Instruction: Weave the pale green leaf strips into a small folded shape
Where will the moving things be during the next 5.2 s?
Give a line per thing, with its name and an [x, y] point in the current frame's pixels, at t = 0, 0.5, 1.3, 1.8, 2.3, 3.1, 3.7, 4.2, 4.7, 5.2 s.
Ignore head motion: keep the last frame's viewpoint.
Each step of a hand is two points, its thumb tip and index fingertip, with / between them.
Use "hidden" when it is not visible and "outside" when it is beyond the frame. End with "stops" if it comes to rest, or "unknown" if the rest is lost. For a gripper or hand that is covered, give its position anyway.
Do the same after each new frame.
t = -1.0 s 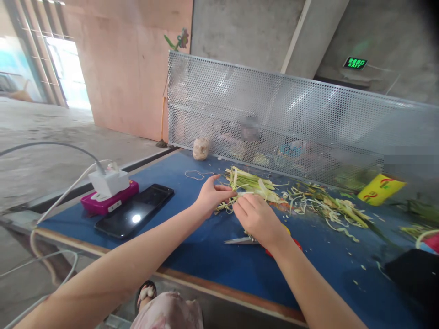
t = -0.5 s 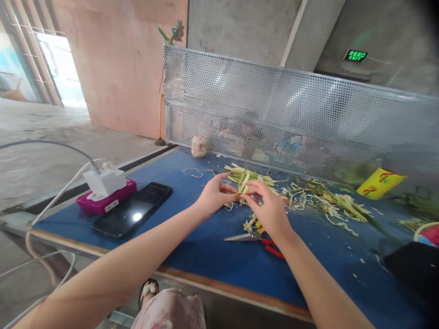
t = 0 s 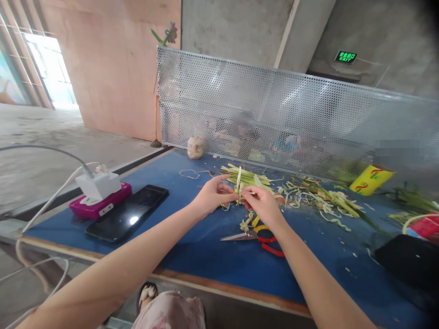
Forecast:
small woven pale green leaf piece: [238, 191] [233, 191] [234, 198] [233, 199] [231, 201] [238, 201] [238, 207] [237, 200] stops
left hand: [241, 197]/[232, 176] [234, 193]/[228, 177] [239, 204]/[237, 183] [238, 202]/[233, 184] [238, 203]/[235, 185] [242, 210]/[240, 183] [238, 214]/[247, 188] [241, 205]/[238, 180] [235, 207]/[240, 182] [235, 207]/[242, 183]
right hand: [240, 191]/[241, 200] [239, 197]/[236, 200] [239, 196]/[237, 193] [239, 199]/[237, 194] [236, 206]/[232, 199] [243, 208]/[243, 200] [243, 212]/[241, 201] [242, 200]/[245, 193] [241, 203]/[243, 195] [241, 204]/[244, 197]

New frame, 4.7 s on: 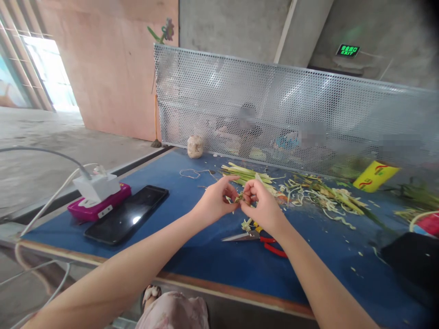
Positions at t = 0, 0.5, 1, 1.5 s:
left hand: [236, 207]/[240, 181] [236, 207]/[243, 182] [236, 198]/[238, 175] [237, 200]/[241, 178]

